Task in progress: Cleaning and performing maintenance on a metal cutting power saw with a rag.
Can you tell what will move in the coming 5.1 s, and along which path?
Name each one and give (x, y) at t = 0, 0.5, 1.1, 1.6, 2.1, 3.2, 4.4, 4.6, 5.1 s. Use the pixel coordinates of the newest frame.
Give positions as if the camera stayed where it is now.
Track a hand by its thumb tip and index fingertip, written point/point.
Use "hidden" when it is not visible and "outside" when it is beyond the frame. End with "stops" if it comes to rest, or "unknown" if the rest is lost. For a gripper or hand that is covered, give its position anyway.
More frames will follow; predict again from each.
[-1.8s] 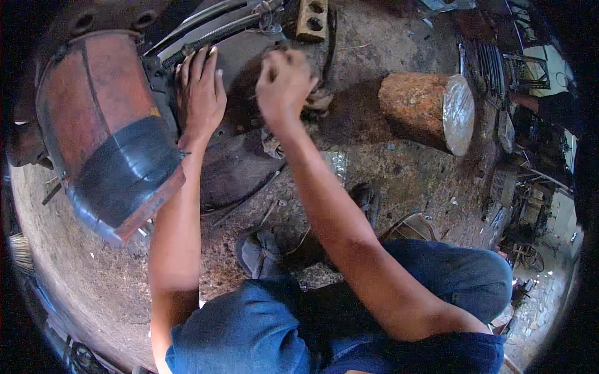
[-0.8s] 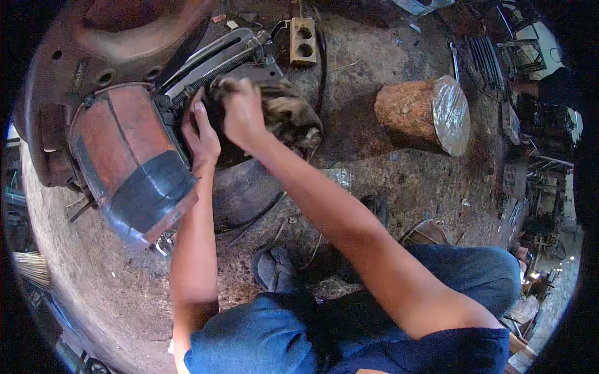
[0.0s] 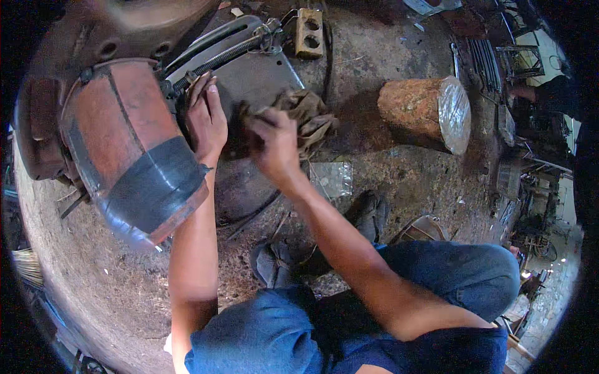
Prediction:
dirty brown rag: (301, 120) (315, 113) (302, 96) (283, 107) (305, 96) (276, 112) (318, 116) (279, 130) (302, 126)
left hand: (209, 87)/(213, 77) (216, 80)/(220, 68) (198, 85)/(211, 72) (198, 89)/(209, 77) (218, 150)/(215, 130) (178, 155)/(165, 134) (185, 156)/(177, 134) stops
right hand: (255, 136)/(251, 120) (257, 91)/(261, 73) (244, 81)/(240, 71) (234, 105)/(228, 96) (254, 76)/(254, 62) (208, 98)/(210, 85) (268, 86)/(270, 68) (218, 146)/(216, 123) (247, 109)/(254, 90)

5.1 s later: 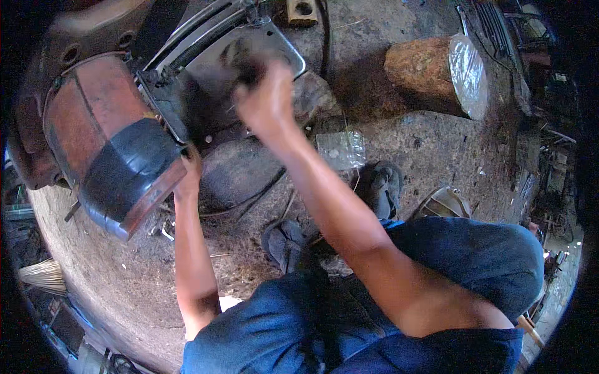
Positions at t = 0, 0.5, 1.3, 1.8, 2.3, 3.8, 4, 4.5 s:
dirty brown rag: (299, 95) (313, 90) (279, 88) (283, 102) (303, 94) (292, 64) (284, 104) (311, 106)
left hand: (188, 141)/(170, 121) (189, 141)/(170, 124) (189, 142)/(173, 130) (185, 144)/(170, 126) (188, 142)/(172, 123) (193, 139)/(183, 135) (198, 139)/(184, 129) (213, 180)/(202, 166)
right hand: (239, 85)/(244, 65) (247, 66)/(254, 43) (200, 93)/(203, 79) (231, 105)/(226, 86) (236, 81)/(240, 66) (263, 85)/(266, 65) (230, 118)/(227, 100) (241, 112)/(248, 92)

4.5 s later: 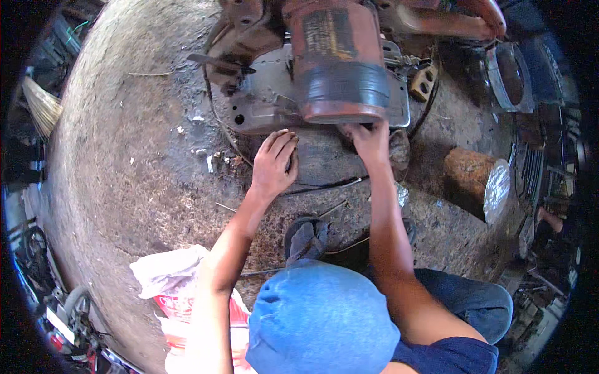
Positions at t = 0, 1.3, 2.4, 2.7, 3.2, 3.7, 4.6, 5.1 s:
dirty brown rag: (397, 150) (448, 137) (398, 131) (367, 129) (383, 107) (379, 142) (383, 93) (371, 138)
left hand: (294, 151)/(299, 135) (286, 147)/(287, 133) (284, 126)/(280, 106) (289, 123)/(290, 104) (296, 121)/(290, 105) (294, 122)/(287, 108) (299, 120)/(296, 104) (296, 123)/(293, 104)
right hand: (352, 121)/(362, 113) (488, 147)/(485, 143) (366, 89)/(375, 75) (324, 110)/(323, 106) (378, 97)/(383, 88) (350, 118)/(356, 113) (365, 96)/(376, 85) (329, 103)/(335, 85)

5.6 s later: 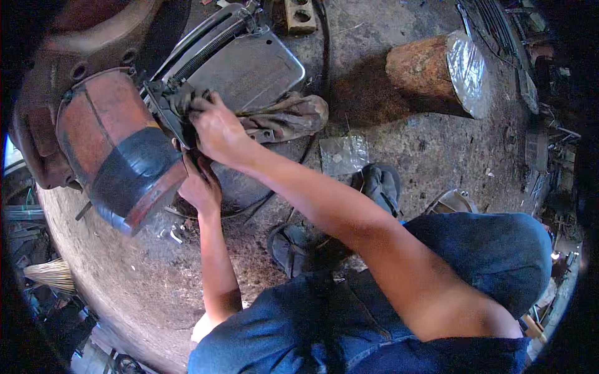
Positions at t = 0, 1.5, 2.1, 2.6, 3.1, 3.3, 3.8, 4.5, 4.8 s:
dirty brown rag: (267, 120) (298, 105) (279, 110) (248, 85) (276, 106) (278, 115) (271, 120) (275, 85) (265, 94)
right hand: (183, 133)/(182, 129) (242, 93)/(236, 81) (274, 61)/(273, 54) (257, 86)/(253, 73) (271, 64)/(272, 55) (269, 65)/(272, 55) (208, 117)/(206, 116) (275, 96)/(274, 84) (273, 102)/(273, 89)

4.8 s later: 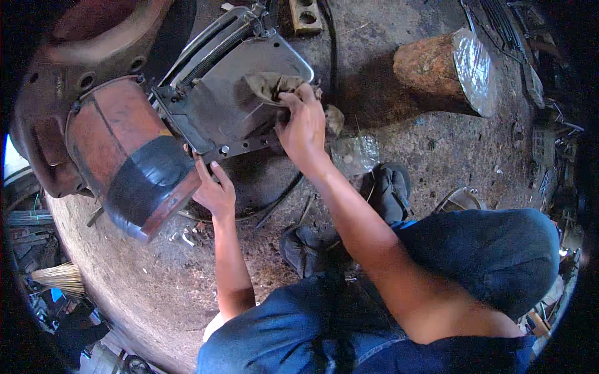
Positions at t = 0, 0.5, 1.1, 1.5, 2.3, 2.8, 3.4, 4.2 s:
dirty brown rag: (279, 93) (311, 101) (295, 101) (279, 117) (290, 113) (316, 112) (282, 116) (286, 114)
left hand: (212, 162)/(197, 152) (214, 157)/(199, 145) (218, 151)/(200, 139) (213, 158)/(195, 147) stops
right hand: (287, 101)/(286, 88) (263, 84)/(262, 71) (229, 86)/(230, 91) (205, 114)/(204, 113) (284, 81)/(283, 73) (268, 81)/(268, 80) (194, 116)/(197, 116) (215, 117)/(216, 110)

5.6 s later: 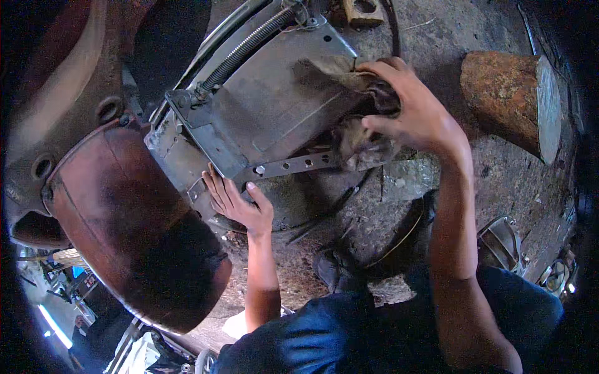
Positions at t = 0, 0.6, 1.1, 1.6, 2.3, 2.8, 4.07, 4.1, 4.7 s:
dirty brown rag: (360, 108) (332, 128) (320, 134) (337, 112) (339, 127) (328, 136) (344, 119) (268, 146) (322, 132)
left hand: (246, 184)/(221, 173) (248, 182)/(227, 170) (249, 183)/(230, 171) (248, 182)/(215, 172) (245, 183)/(216, 170) (252, 184)/(218, 169) (240, 185)/(208, 173) (236, 187)/(205, 176) (247, 182)/(218, 166)
right hand: (375, 107)/(368, 60) (216, 128)/(216, 119) (239, 157)/(244, 150) (321, 81)/(309, 59) (247, 162)/(253, 147) (246, 179)/(253, 166) (233, 145)/(239, 138) (225, 123)/(233, 123) (242, 161)/(247, 149)

